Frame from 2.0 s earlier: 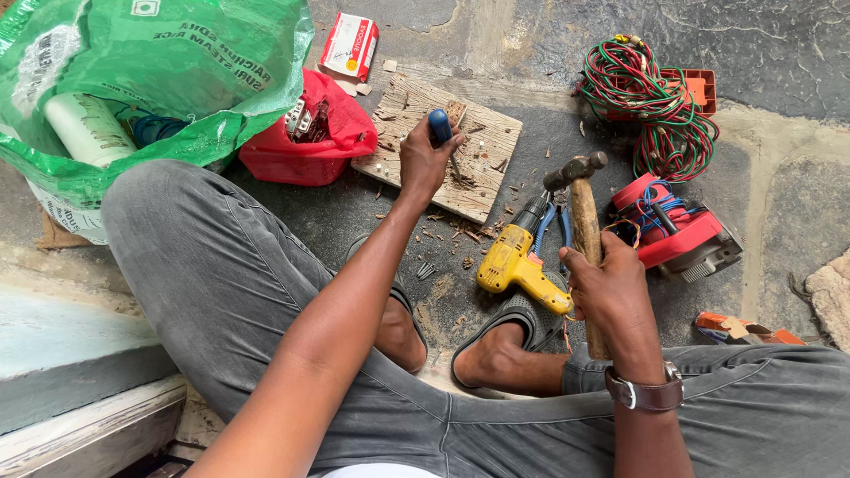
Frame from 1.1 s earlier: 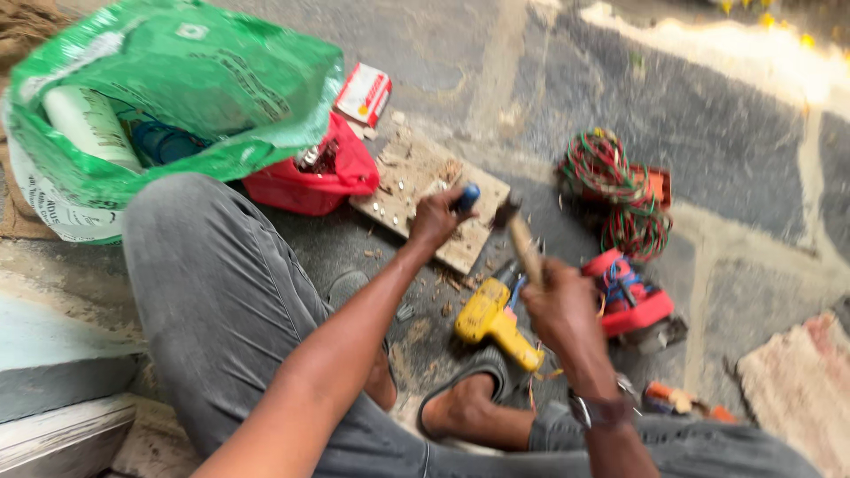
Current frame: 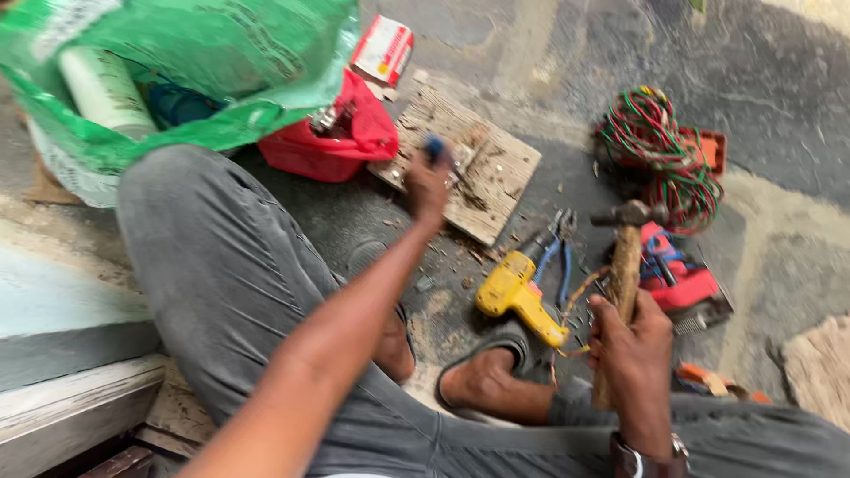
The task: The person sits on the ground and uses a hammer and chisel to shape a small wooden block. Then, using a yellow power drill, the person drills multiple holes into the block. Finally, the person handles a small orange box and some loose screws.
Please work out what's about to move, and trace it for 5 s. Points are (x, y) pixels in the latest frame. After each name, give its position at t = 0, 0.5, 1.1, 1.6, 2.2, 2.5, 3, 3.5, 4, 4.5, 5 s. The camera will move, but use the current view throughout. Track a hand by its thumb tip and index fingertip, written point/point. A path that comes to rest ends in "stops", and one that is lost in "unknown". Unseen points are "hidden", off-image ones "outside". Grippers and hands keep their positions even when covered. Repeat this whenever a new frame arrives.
wooden-handled hammer: (624, 281) (619, 280) (606, 280) (600, 282) (586, 283) (617, 189) (626, 210) (570, 296) stops
blue-handled screwdriver (chisel): (442, 159) (486, 166) (479, 162) (478, 160) (486, 166) (487, 185) (515, 164) (433, 161) (456, 163) stops
left hand: (466, 156)/(460, 158) (502, 171)/(490, 153) (496, 167)/(488, 153) (495, 166)/(488, 151) (500, 175)/(489, 158) (506, 193)/(504, 173) (501, 181)/(500, 161) (444, 155)/(439, 147) (466, 164)/(464, 153) stops
right hand: (593, 297)/(600, 307) (588, 295)/(593, 304) (581, 298)/(587, 307) (574, 302)/(581, 310) (562, 305)/(569, 312) (579, 251)/(595, 247) (573, 265)/(584, 269) (549, 308)/(555, 319) stops

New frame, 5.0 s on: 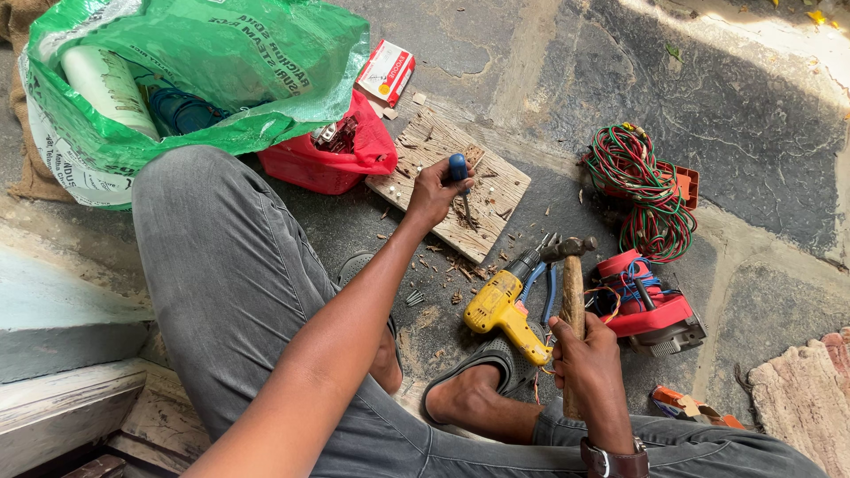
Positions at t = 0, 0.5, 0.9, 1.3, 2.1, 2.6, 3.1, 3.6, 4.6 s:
wooden-handled hammer: (572, 308) (569, 307) (567, 305) (567, 307) (550, 306) (577, 297) (607, 287) (609, 306) (587, 307)
blue-handled screwdriver (chisel): (461, 178) (459, 178) (443, 176) (463, 181) (474, 186) (489, 204) (465, 178) (461, 166) (471, 178)
left hand: (473, 181)/(471, 170) (470, 184)/(471, 171) (450, 180)/(449, 169) (471, 184)/(476, 178) (490, 194)/(487, 178) (502, 213)/(503, 194) (477, 181)/(477, 167) (476, 159)/(463, 147) (489, 181)/(481, 168)
right hand: (552, 319)/(556, 332) (549, 319)/(554, 329) (547, 318)/(552, 330) (547, 319)/(551, 331) (531, 320)/(539, 322) (589, 222)/(592, 209) (576, 307)/(583, 305) (582, 319)/(586, 316) (565, 326)/(571, 329)

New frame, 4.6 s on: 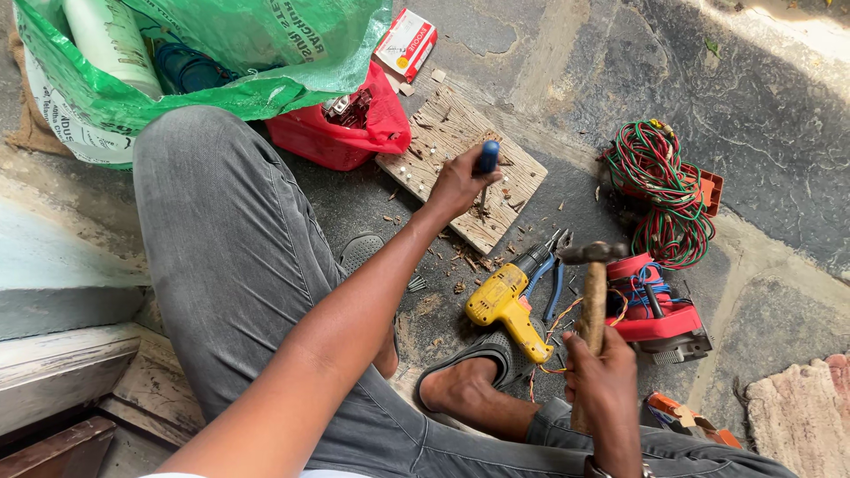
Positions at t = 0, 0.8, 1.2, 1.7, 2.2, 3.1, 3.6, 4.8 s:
wooden-handled hammer: (592, 319) (551, 235) (580, 305) (583, 326) (560, 316) (503, 328) (502, 282) (492, 279)
blue-handled screwdriver (chisel): (486, 170) (501, 186) (423, 158) (471, 170) (449, 175) (482, 171) (443, 214) (436, 198)
left hand: (505, 176)/(497, 161) (512, 208)/(513, 185) (431, 144)/(421, 149) (487, 170)/(476, 163) (457, 160)/(445, 161) (487, 176)/(485, 170) (457, 205)/(462, 181) (458, 196)/(457, 195)
right hand: (567, 336)/(574, 339) (581, 283)/(591, 279) (554, 333)/(561, 330) (557, 344)/(563, 343) (548, 337)/(553, 344) (512, 353)/(521, 344) (517, 303)/(512, 274) (520, 282)/(507, 261)

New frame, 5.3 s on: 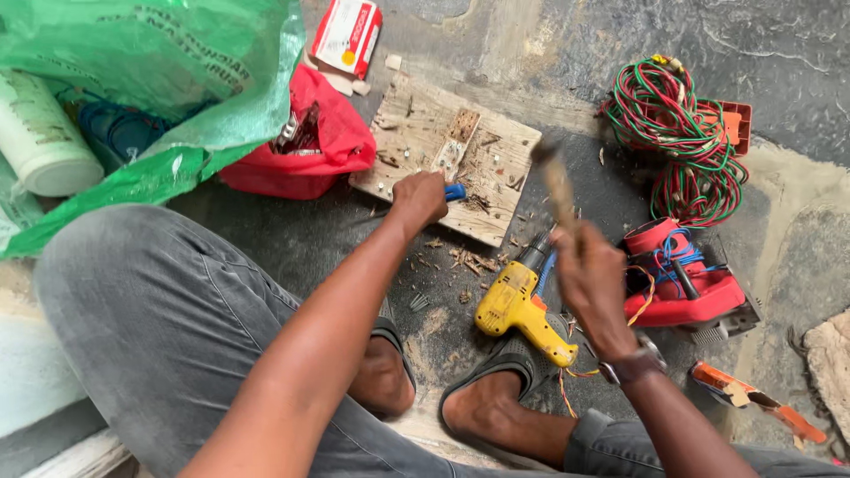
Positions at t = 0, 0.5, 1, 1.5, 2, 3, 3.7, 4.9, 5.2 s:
wooden-handled hammer: (563, 212) (544, 203) (597, 251) (587, 326) (576, 317) stops
blue-handled screwdriver (chisel): (418, 200) (414, 200) (420, 216) (416, 282) (396, 271) (403, 287) (418, 307) stops
yellow power drill: (513, 301) (513, 301) (513, 301) (513, 301) (513, 301) (513, 301) (508, 320) (549, 258) (537, 230)
left hand: (436, 194)/(438, 192) (440, 192)/(439, 191) (440, 211)/(447, 183) (446, 293)/(444, 295) (429, 282)/(426, 280) (433, 302)/(433, 291) (455, 313)/(454, 306) (520, 227)/(495, 207) (551, 198)/(533, 180)
right hand: (559, 232)/(566, 238) (538, 239)/(553, 248) (585, 264)/(591, 279) (599, 305)/(611, 309) (650, 324)/(662, 330) (553, 339)/(575, 320) (514, 337)/(532, 323) (530, 280)/(530, 271) (528, 236)/(526, 229)

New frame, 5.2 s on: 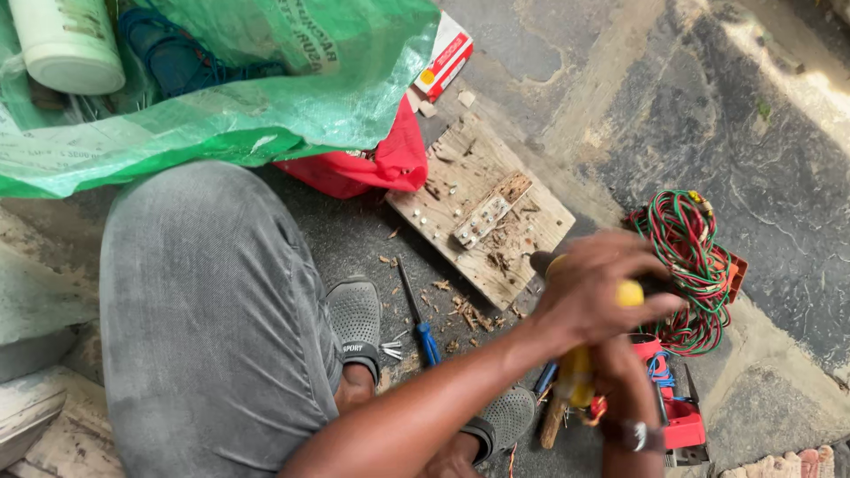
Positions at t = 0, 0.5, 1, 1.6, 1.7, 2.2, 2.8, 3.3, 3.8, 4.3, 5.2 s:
yellow power drill: (591, 308) (580, 275) (577, 264) (581, 262) (585, 262) (605, 267) (585, 244) (589, 245) (598, 212) (595, 213) (564, 272)
left hand: (673, 311)/(643, 280) (678, 270)/(643, 287) (671, 251)/(641, 272) (508, 250)/(525, 232) (506, 247)/(523, 232) (522, 239)/(520, 242) (531, 228)/(553, 239) (535, 236)/(556, 242) (523, 236)/(538, 234) (517, 226)/(533, 229) (503, 241)/(522, 261)
right hand: (585, 312)/(576, 301) (593, 298)/(577, 295) (593, 287)/(575, 291) (560, 297)/(563, 287) (568, 296)/(566, 286) (585, 297)/(581, 273) (570, 270)/(567, 253) (573, 269)/(570, 256) (584, 241)/(580, 235) (578, 244)/(571, 236) (542, 304)/(538, 288)

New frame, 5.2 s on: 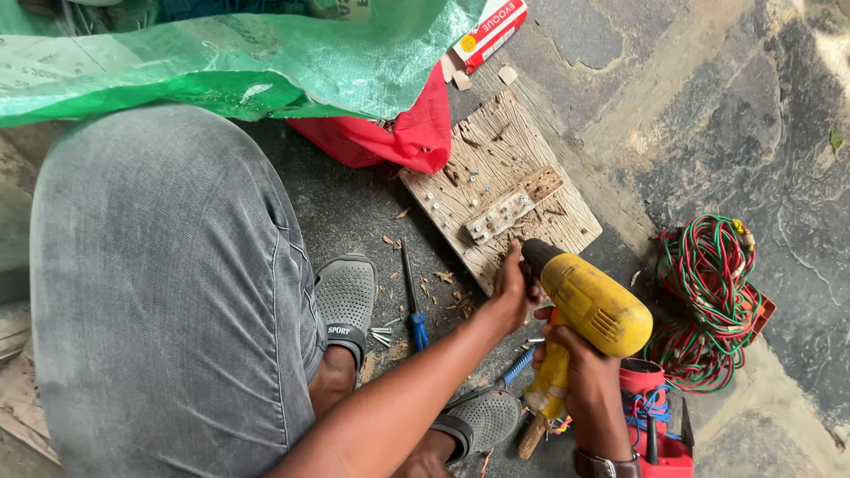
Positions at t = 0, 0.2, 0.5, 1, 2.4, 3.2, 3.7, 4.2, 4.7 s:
yellow power drill: (586, 307) (584, 307) (592, 281) (587, 271) (622, 230) (630, 234) (603, 230) (597, 237) (608, 226)
left hand: (517, 245)/(533, 271) (524, 251)/(539, 269) (513, 248)/(525, 258) (514, 232)/(522, 244) (532, 229)/(538, 229) (539, 202)/(543, 204) (541, 220)/(548, 238) (522, 201)/(531, 202) (521, 187)/(538, 185)
right hand: (551, 331)/(549, 311) (548, 328)/(548, 305) (553, 303)/(557, 289) (552, 298)/(556, 280) (586, 255)/(585, 241) (585, 268)/(587, 236) (563, 257)/(565, 227) (558, 262)/(562, 233) (570, 255)/(570, 232)

